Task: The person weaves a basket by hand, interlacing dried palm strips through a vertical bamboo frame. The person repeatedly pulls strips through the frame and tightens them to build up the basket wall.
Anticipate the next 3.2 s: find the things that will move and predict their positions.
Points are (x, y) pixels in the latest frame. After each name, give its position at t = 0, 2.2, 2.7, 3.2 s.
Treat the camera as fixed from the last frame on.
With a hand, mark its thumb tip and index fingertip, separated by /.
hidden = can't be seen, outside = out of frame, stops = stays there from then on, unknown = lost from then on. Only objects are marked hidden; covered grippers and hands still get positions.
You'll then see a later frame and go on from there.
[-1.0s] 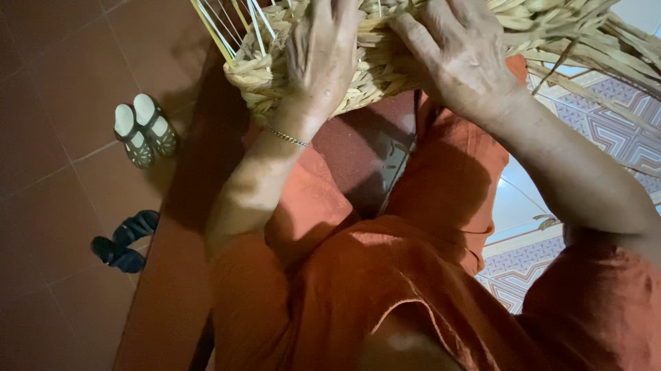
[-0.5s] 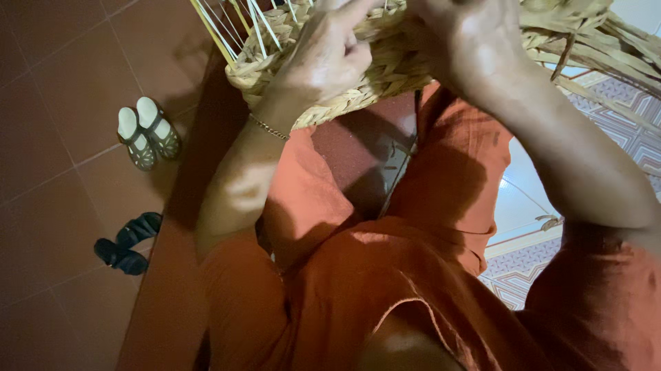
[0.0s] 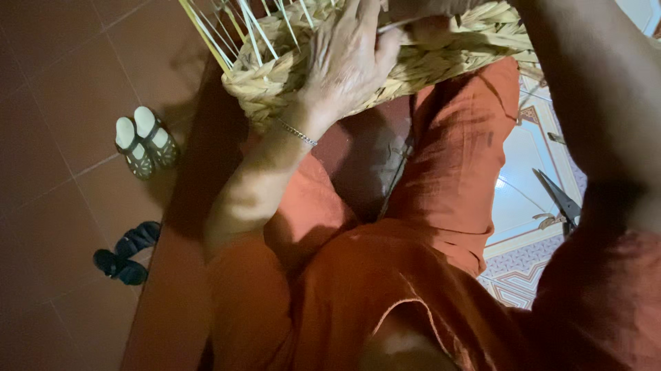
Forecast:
woven basket with upright frame: (387, 49) (378, 76) (376, 62) (385, 55)
dried palm strip: (405, 23) (426, 97) (426, 69) (533, 12)
left hand: (379, 32)/(372, 0) (310, 60)/(308, 51) (338, 52)/(338, 55) (361, 64)/(362, 60)
right hand: (412, 27)/(411, 20) (525, 97)/(537, 88) (559, 42)/(562, 42) (396, 37)/(404, 21)

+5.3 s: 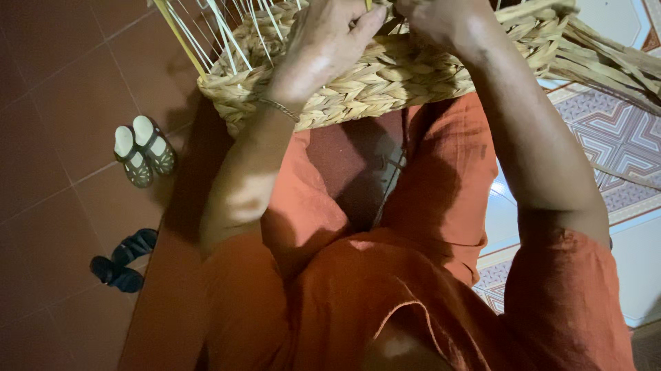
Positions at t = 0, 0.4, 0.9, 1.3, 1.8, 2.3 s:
woven basket with upright frame: (382, 67) (376, 70) (376, 72) (373, 75) (369, 77) hidden
dried palm strip: (516, 12) (390, 43) (394, 51) (400, 44) (437, 39) (458, 38)
left hand: (376, 7)/(355, 35) outside (351, 20)/(351, 21) (348, 21)/(346, 29) (352, 17)/(345, 21) unknown
right hand: (417, 10)/(409, 7) outside/(415, 21) (441, 21)/(443, 47) outside/(443, 21) (539, 12)/(524, 33) (656, 25)/(646, 32)

